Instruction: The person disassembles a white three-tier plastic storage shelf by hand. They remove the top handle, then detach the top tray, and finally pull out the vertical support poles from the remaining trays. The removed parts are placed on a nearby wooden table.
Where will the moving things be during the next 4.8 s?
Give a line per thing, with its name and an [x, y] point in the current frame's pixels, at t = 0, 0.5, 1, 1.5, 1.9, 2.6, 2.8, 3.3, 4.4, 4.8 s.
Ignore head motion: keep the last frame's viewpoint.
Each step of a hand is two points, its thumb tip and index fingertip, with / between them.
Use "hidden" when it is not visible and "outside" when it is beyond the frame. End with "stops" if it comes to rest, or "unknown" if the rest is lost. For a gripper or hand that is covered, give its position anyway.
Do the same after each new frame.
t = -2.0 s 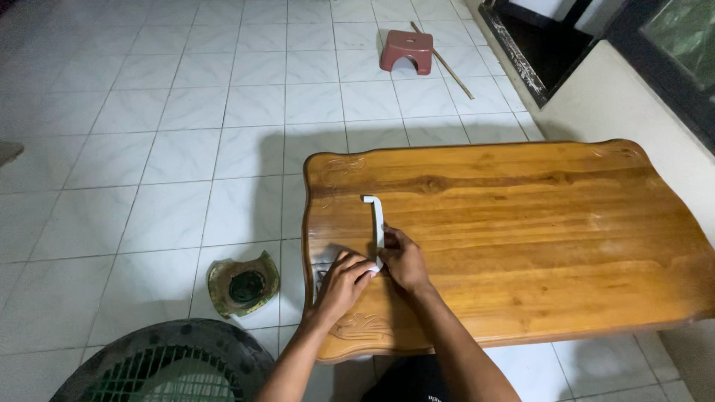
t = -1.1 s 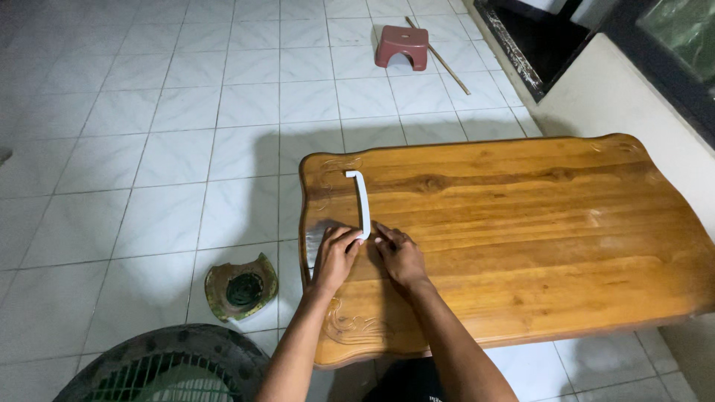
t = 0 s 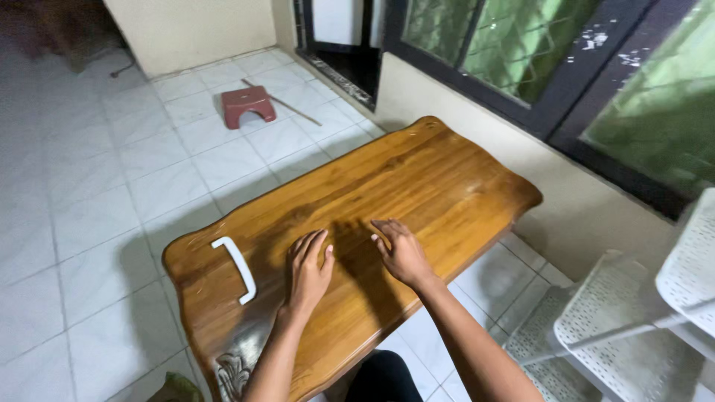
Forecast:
white tiered plastic storage cart: [642, 324] [642, 324] [642, 324] [642, 324] outside outside outside outside outside outside
left hand: [329, 247]/[324, 232] [539, 231]/[544, 210] outside outside outside outside outside outside outside outside
right hand: [376, 238]/[375, 223] [589, 245]/[600, 218] outside outside outside outside outside outside outside outside

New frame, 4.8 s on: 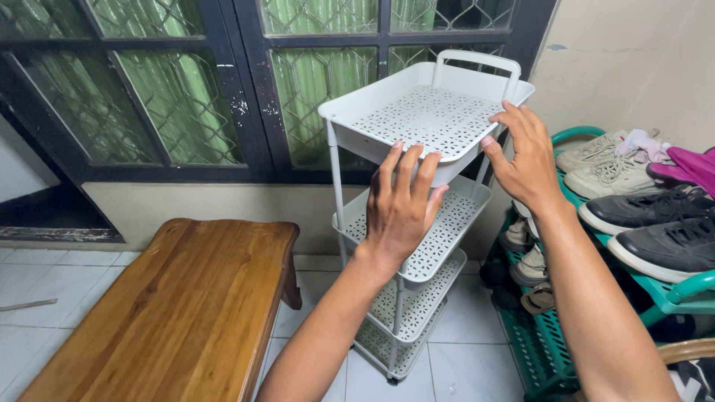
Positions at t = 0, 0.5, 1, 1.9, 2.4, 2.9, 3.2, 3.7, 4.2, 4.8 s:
white plastic handle: [479, 57] [503, 60] [544, 68] [542, 78] [545, 84] [548, 82] [551, 81] [549, 90] [547, 103] [537, 118]
left hand: [444, 191]/[437, 151] [391, 175]/[375, 140] [360, 160]/[345, 121] [396, 183]/[387, 136] [371, 166]/[354, 120] [383, 168]/[365, 122] [429, 195]/[417, 138] [409, 188]/[385, 127] [390, 173]/[359, 113] [479, 200]/[471, 138]
right hand: [484, 142]/[495, 119] [453, 142]/[472, 123] [444, 156]/[454, 123] [540, 140]/[557, 128] [523, 150]/[538, 144] [544, 140]/[554, 129] [569, 116]/[560, 115] [537, 138]/[538, 144] [486, 158]/[489, 162] [550, 114]/[549, 93]

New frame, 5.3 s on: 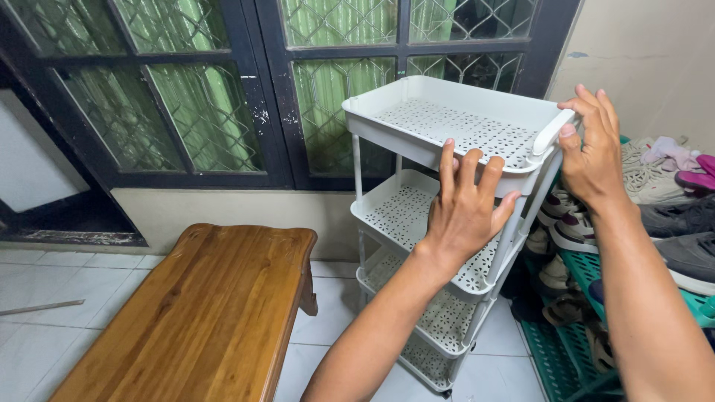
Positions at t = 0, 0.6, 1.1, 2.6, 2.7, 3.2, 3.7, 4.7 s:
white plastic handle: [552, 128] [502, 134] [456, 129] [475, 130] [475, 132] [472, 125] [475, 129] [477, 131]
left hand: [515, 198]/[500, 161] [447, 192]/[429, 156] [398, 173]/[389, 140] [415, 146]/[411, 145] [414, 145]/[410, 145] [412, 136]/[409, 131] [415, 144]/[411, 139] [420, 144]/[410, 141]
right hand: [563, 126]/[565, 107] [510, 137]/[532, 125] [502, 152]/[494, 124] [532, 142]/[532, 137] stops

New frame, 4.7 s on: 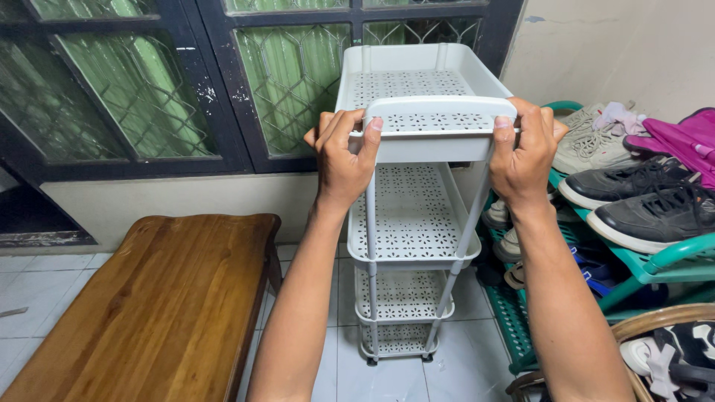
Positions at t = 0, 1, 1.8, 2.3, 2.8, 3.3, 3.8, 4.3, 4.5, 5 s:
white plastic handle: [441, 105] [444, 99] [442, 99] [440, 97] [440, 99] [436, 124] [435, 132] [433, 150] [436, 158] [424, 223]
left hand: [381, 123]/[370, 120] [383, 121]/[371, 120] [365, 126]/[367, 126] [362, 126]/[366, 123] [365, 127]/[367, 123] [366, 138]/[366, 103] [365, 146]/[353, 97] [364, 153]/[362, 123] [364, 166]/[363, 145] [371, 255]/[371, 235]
right hand: [499, 117]/[502, 108] [504, 112]/[509, 107] [502, 111]/[505, 109] [500, 110]/[503, 112] [498, 111]/[501, 113] [496, 129]/[501, 108] [515, 133]/[503, 99] [493, 153]/[513, 118] [495, 167]/[507, 144] [488, 245]/[487, 228]

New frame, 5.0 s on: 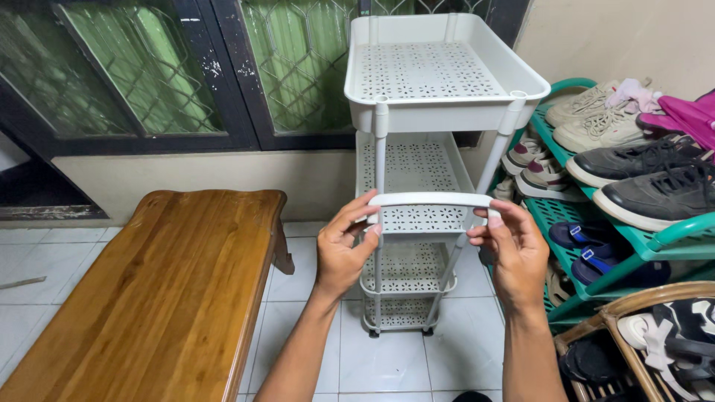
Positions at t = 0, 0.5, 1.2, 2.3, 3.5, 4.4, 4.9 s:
white plastic handle: [431, 199] [421, 235] [412, 242] outside outside outside outside
left hand: [377, 230]/[378, 210] [368, 248]/[368, 228] [367, 254]/[365, 233] outside outside outside outside
right hand: [495, 221]/[494, 205] [476, 245]/[480, 228] [464, 236]/[474, 225] [120, 401]/[112, 379] outside outside outside

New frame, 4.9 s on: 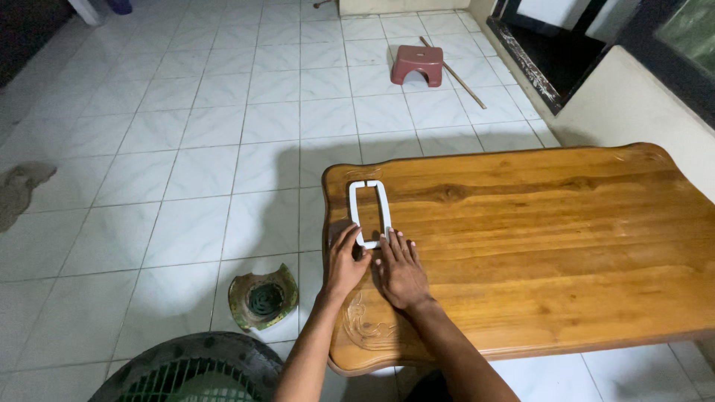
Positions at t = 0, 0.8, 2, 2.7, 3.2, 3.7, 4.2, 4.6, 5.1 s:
white plastic handle: [384, 210] [396, 234] hidden hidden hidden hidden hidden hidden hidden
white plastic handle: [354, 212] [364, 230] hidden hidden hidden hidden hidden hidden hidden
left hand: [364, 250]/[359, 227] [465, 273]/[472, 257] unknown
right hand: [378, 263]/[385, 235] [545, 301]/[566, 275] unknown

